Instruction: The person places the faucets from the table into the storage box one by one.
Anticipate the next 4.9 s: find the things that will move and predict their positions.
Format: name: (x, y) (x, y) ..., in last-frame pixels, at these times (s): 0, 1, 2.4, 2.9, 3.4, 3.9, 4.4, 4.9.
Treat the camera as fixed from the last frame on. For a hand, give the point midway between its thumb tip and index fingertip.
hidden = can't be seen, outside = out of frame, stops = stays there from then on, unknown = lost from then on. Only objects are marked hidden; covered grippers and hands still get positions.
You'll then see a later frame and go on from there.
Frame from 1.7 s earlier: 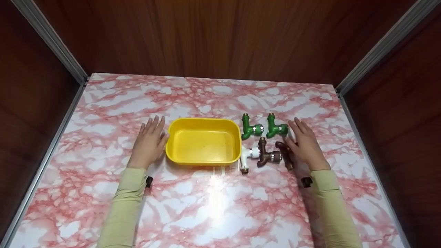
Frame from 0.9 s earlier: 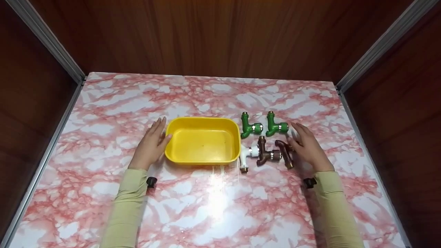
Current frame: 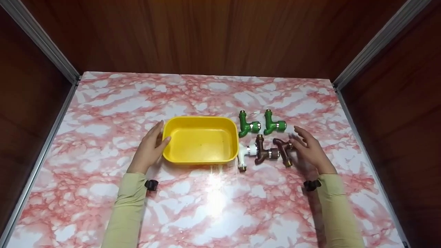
right hand: (296, 131) (294, 137) (297, 141) stops

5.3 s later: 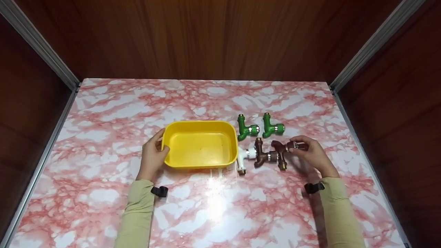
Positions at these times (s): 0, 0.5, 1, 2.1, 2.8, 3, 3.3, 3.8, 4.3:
brown faucet: (282, 149) (283, 146) (282, 143) (266, 141) (259, 143) (256, 143) (250, 140) (244, 138) (233, 137)
right hand: (293, 143) (294, 141) (294, 138) (279, 136) (271, 136) (268, 136) (264, 134) (257, 132) (246, 132)

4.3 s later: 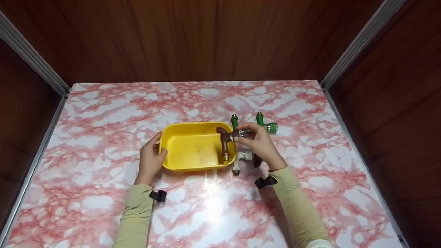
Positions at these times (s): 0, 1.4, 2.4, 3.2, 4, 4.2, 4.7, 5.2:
brown faucet: (227, 138) (204, 143) (192, 147) (192, 149) (190, 150) stops
right hand: (239, 132) (215, 137) (202, 141) (204, 144) (203, 146) stops

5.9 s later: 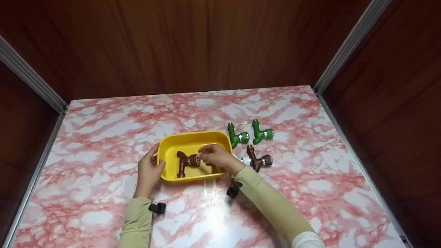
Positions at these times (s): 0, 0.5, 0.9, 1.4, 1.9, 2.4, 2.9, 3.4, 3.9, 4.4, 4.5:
right hand: (202, 153) (207, 150) (213, 146) (221, 143) (231, 140) (242, 139) (252, 136) (260, 136) (268, 137) (273, 139) (273, 140)

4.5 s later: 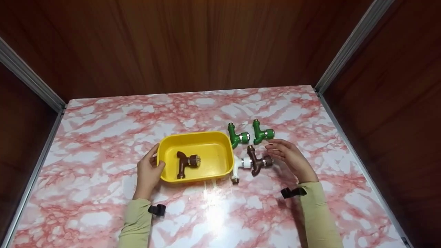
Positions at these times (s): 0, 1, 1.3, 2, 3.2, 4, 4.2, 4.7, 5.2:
right hand: (274, 140) (274, 146) (274, 148) (272, 152) (271, 156) stops

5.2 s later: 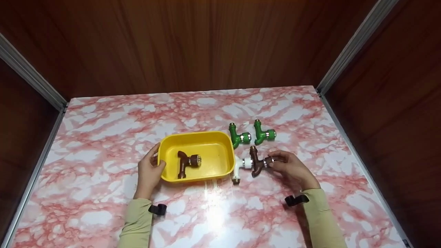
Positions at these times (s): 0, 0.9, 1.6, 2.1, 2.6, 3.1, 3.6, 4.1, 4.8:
brown faucet: (258, 163) (263, 166) (265, 164) (265, 161) (260, 157) (246, 156) (240, 155) (235, 155) (224, 157)
right hand: (272, 158) (277, 160) (281, 159) (280, 155) (274, 153) (262, 151) (255, 149) (250, 149) (238, 151)

